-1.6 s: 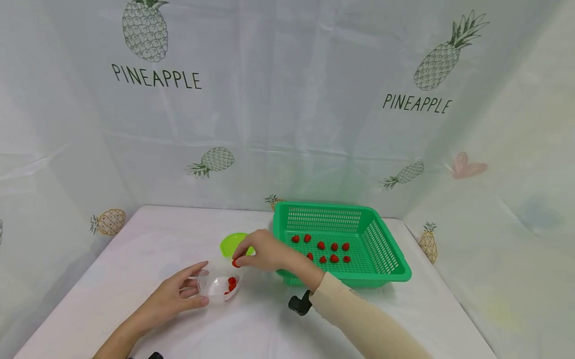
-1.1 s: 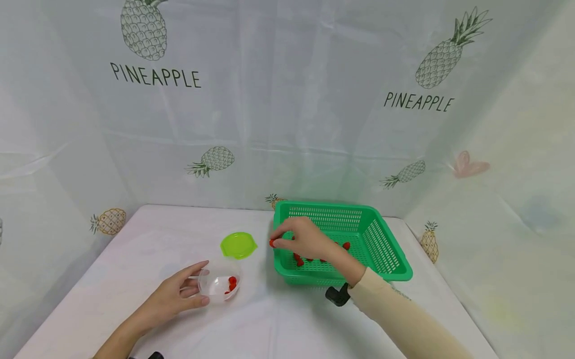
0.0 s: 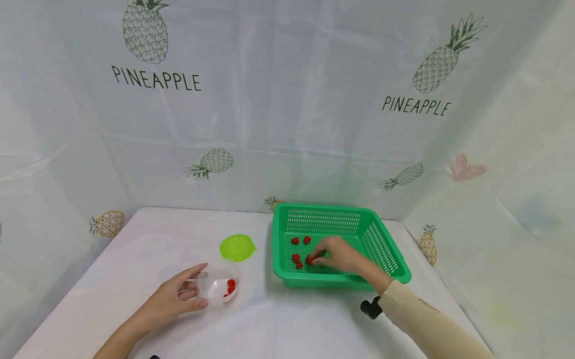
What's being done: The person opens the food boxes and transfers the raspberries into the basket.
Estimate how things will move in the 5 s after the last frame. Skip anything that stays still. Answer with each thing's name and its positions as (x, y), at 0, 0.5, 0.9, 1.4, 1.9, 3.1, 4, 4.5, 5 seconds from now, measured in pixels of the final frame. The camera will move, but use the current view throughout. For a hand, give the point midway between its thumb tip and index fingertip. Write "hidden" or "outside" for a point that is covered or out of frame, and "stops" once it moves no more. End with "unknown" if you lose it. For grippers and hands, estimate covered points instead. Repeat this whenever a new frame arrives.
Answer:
red raspberry: (226, 295) (226, 295) (226, 295) (226, 295) (226, 295) (226, 295) hidden hidden (220, 280)
right hand: (314, 266) (314, 270) (314, 271) (311, 260) (283, 250) (222, 289) (221, 301) (221, 303) (217, 284)

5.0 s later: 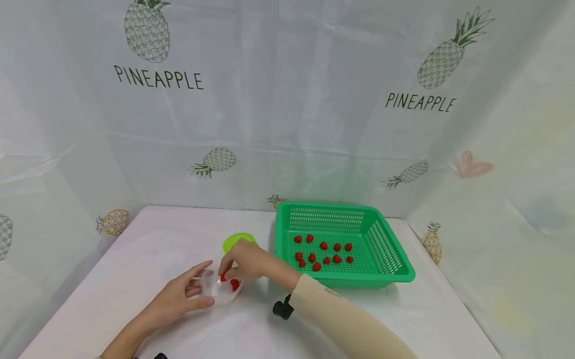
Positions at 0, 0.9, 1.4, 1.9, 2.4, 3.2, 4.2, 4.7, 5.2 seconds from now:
red raspberry: (223, 278) (311, 244) (326, 258) (327, 265) (328, 266) hidden (328, 265) stops
red raspberry: (234, 283) (234, 283) (234, 283) (234, 283) (234, 283) (234, 283) (234, 283) (234, 285) (232, 272)
right hand: (221, 282) (312, 249) (328, 261) (329, 268) (326, 262) (239, 266) (228, 285) (228, 286) (229, 279)

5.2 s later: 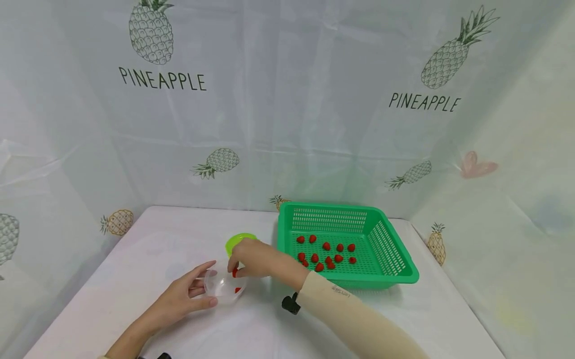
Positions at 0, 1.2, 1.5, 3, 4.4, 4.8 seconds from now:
red raspberry: (234, 272) (339, 259) (339, 264) hidden (340, 267) (340, 267)
right hand: (232, 279) (342, 263) (341, 267) (269, 256) (231, 291) (231, 295)

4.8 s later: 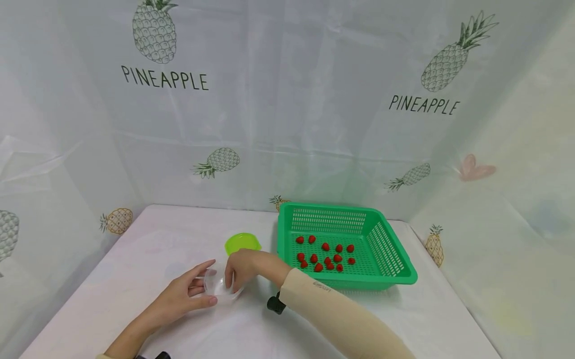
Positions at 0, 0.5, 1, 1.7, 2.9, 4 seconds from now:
red raspberry: (237, 286) (237, 280) (236, 275) (326, 244) (352, 268) (356, 270)
right hand: (230, 295) (231, 297) (233, 276) (327, 245) (355, 270) (359, 259)

